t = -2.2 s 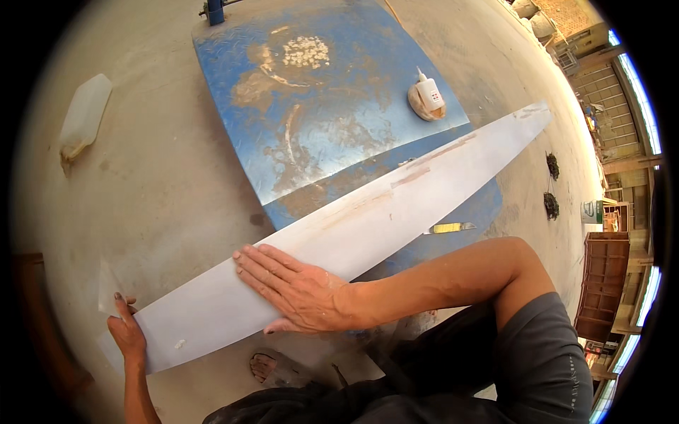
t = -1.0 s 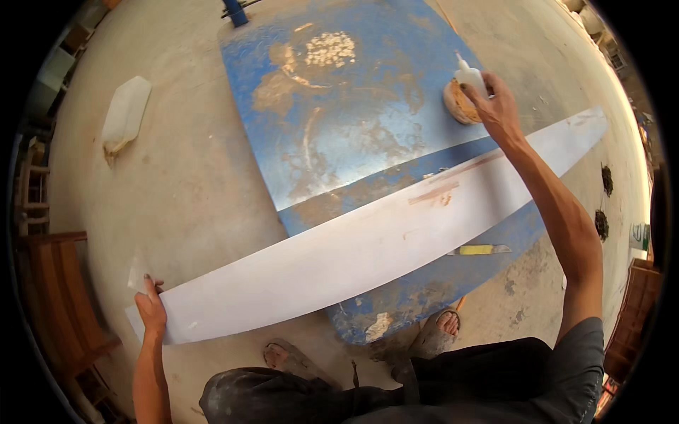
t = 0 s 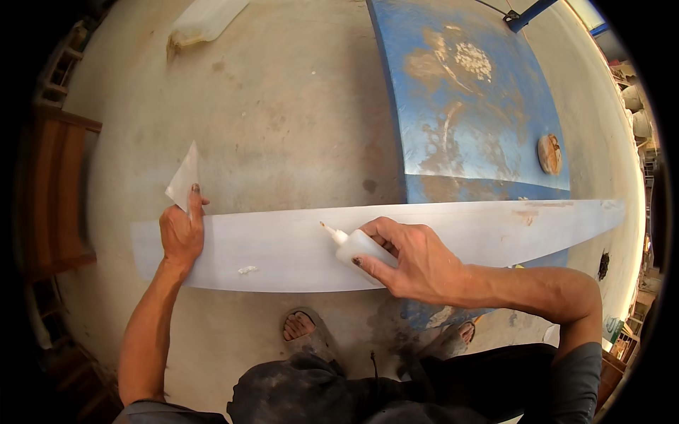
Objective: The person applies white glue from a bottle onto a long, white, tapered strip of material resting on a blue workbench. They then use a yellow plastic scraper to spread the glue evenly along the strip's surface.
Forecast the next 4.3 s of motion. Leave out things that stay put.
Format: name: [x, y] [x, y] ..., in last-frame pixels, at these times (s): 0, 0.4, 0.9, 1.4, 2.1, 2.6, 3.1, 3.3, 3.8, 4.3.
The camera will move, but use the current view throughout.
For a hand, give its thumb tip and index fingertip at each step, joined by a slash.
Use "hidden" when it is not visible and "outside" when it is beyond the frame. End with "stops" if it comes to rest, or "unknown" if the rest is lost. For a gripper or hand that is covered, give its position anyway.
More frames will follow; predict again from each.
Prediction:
small white glue bottle: [363, 254] [338, 248] [335, 247] [345, 245] [346, 244] [414, 279] [499, 288] [513, 290] [505, 322] [477, 330]
blue-backed sandpaper piece: [185, 180] [185, 181] [185, 179] [185, 178] [183, 179] [183, 180] [203, 157] [388, 252] [487, 350] [487, 350]
left hand: [197, 188]/[203, 208] [197, 187]/[203, 206] [199, 187]/[205, 205] [198, 187]/[204, 206] [196, 187]/[202, 205] [196, 190]/[199, 202] [196, 180]/[197, 157] [333, 245]/[350, 223] [468, 318]/[467, 287] [452, 324]/[445, 305]
right hand: [364, 260]/[370, 240] [348, 250]/[360, 235] [346, 247]/[360, 233] [349, 246]/[363, 235] [352, 244]/[365, 235] [417, 281]/[416, 260] [450, 291]/[449, 267] [470, 292]/[468, 270] [478, 323]/[479, 302] [501, 274]/[506, 266]

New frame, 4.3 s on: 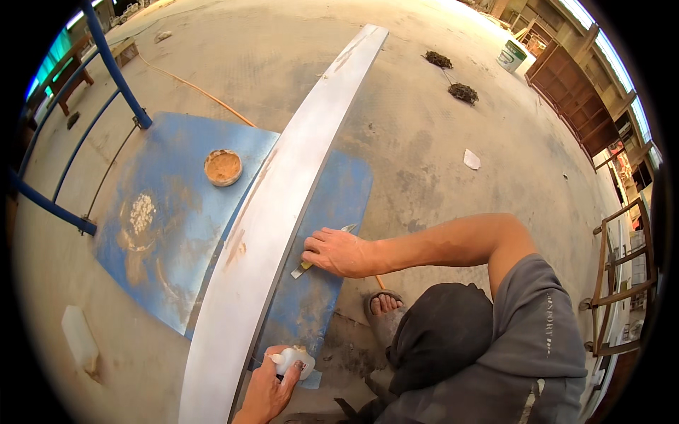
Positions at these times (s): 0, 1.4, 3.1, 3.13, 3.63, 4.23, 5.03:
small white glue bottle: [294, 363] [303, 368] [310, 360] [310, 363] [301, 355] [294, 358] [295, 357]
yellow-handled metal scraper: [312, 260] [313, 310] [312, 334] [311, 336] [306, 328] [303, 348] [309, 349]
left hand: [297, 365]/[287, 356] [319, 372]/[309, 363] [333, 370]/[303, 350] [335, 371]/[304, 355] [321, 359]/[300, 350] [312, 360]/[298, 348] [298, 355]/[289, 340]
right hand: [321, 263]/[312, 256] [313, 304]/[328, 321] [309, 356]/[312, 347] [311, 358]/[313, 349] [302, 350]/[309, 343] [298, 349]/[313, 363] [301, 349]/[317, 361]

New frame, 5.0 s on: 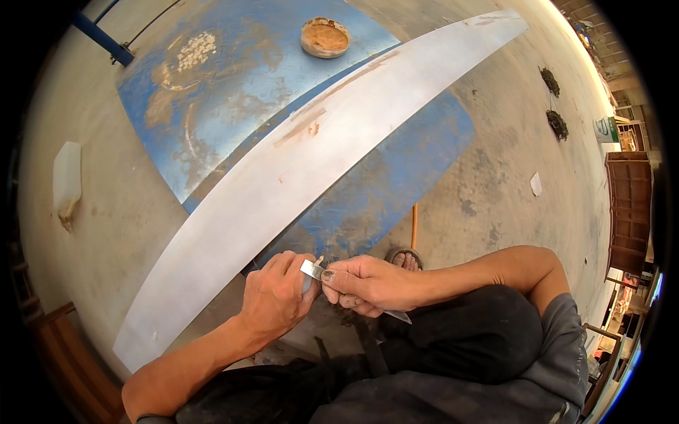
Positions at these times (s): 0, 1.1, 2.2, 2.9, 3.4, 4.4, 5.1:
small white glue bottle: [308, 282] [316, 281] [198, 277] [195, 285] [193, 282] [208, 273] [216, 265]
yellow-handled metal scraper: [342, 285] [367, 232] hidden hidden hidden hidden hidden
blue-backed sandpaper piece: hidden hidden [146, 315] [119, 306] stops
left hand: [311, 281]/[311, 260] [330, 292]/[325, 269] [110, 310]/[116, 291] [129, 300]/[132, 300] stops
right hand: [325, 279]/[337, 301] [358, 229]/[360, 249] [201, 286]/[202, 268] [192, 291]/[206, 272] [187, 287]/[207, 273] [201, 275]/[222, 262] [208, 268]/[232, 257]

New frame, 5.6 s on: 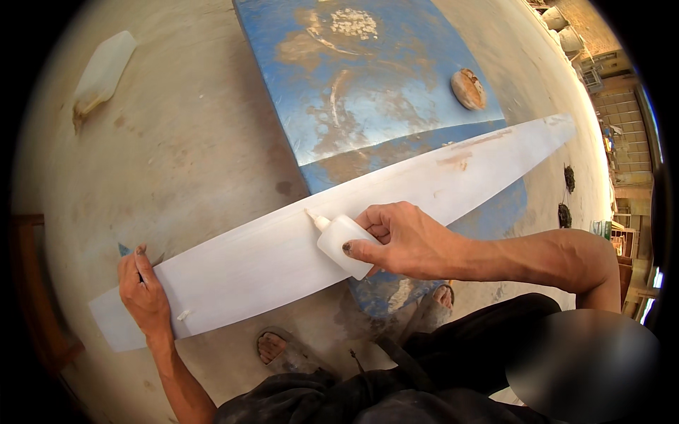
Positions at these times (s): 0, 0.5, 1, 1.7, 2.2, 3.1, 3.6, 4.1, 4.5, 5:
small white glue bottle: [348, 245] [363, 240] [378, 234] [390, 230] [404, 221] [431, 209] [442, 205] [426, 214] [350, 256] [296, 269]
right hand: [353, 251]/[359, 241] [369, 245]/[373, 237] [386, 236]/[387, 237] [396, 233]/[397, 232] [410, 223]/[408, 222] [435, 206]/[429, 212] [447, 202]/[439, 208] [430, 212]/[422, 215] [356, 262]/[353, 250] [298, 273]/[309, 263]

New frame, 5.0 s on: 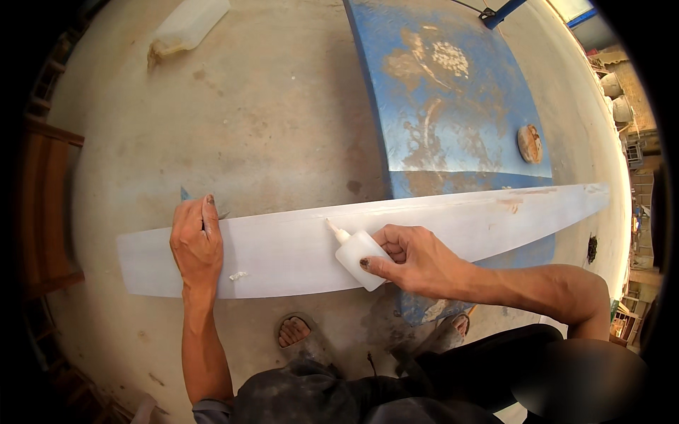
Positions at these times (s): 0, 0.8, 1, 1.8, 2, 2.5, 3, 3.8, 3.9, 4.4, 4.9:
small white glue bottle: [363, 260] [343, 257] [337, 256] [314, 258] [307, 258] [291, 256] [280, 256] [277, 259] [273, 259] [253, 256] [297, 259]
blue-backed sandpaper piece: [186, 196] [186, 195] [189, 198] [108, 254] [109, 257] [110, 259] [110, 260] [111, 260] [111, 260] [110, 260] [108, 268]
left hand: [206, 202]/[209, 201] [206, 202]/[205, 195] [194, 202]/[196, 190] [124, 244]/[109, 239] [125, 247]/[109, 242] [127, 247]/[111, 241] [127, 248]/[112, 240] [129, 250]/[112, 242] [129, 251]/[112, 242] [116, 255]/[111, 246] [93, 292]/[105, 272]
right hand: [369, 263]/[372, 259] [339, 259]/[348, 253] [330, 257]/[341, 252] [302, 260]/[317, 254] [294, 262]/[311, 254] [274, 262]/[293, 253] [260, 261]/[281, 254] [253, 262]/[276, 257] [251, 264]/[273, 258] [231, 261]/[250, 252] [280, 277]/[279, 258]

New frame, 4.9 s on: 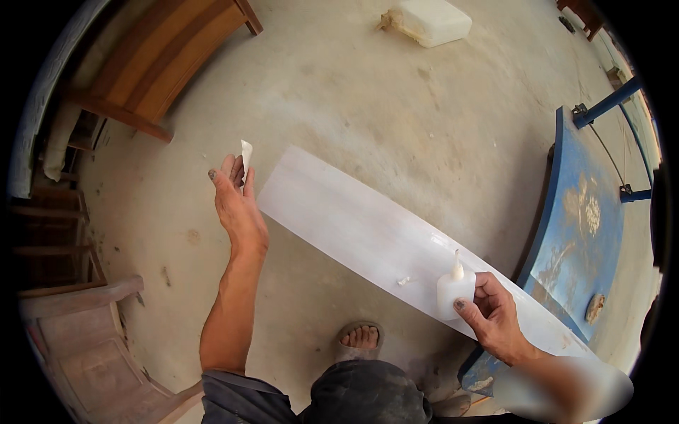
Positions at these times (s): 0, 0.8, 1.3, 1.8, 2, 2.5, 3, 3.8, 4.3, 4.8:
small white glue bottle: [456, 294] [595, 264] [595, 299] [593, 303] [586, 297] stops
yellow-handled metal scraper: [511, 391] [511, 391] [511, 391] [511, 391] [511, 391] [538, 370] [564, 345] [556, 337] stops
blue-backed sandpaper piece: [245, 161] [396, 165] [361, 137] [381, 144] [371, 136] [366, 137] [358, 139] [278, 126] [324, 134] [329, 136]
left hand: [211, 169]/[231, 159] [382, 172]/[380, 158] [359, 166]/[349, 163] [379, 152]/[369, 150] [364, 140]/[353, 147] [359, 139]/[347, 157] [349, 134]/[332, 154] [277, 131]/[273, 127] [315, 123]/[303, 146] [319, 126]/[305, 149]
right hand: [457, 303]/[458, 287] [598, 271]/[602, 270] [594, 302]/[597, 305] [594, 316]/[601, 311] [566, 359]/[571, 358] [502, 387]/[509, 382] [554, 352]/[561, 335] [551, 343]/[553, 328] [556, 351]/[556, 337] [555, 347]/[554, 333]

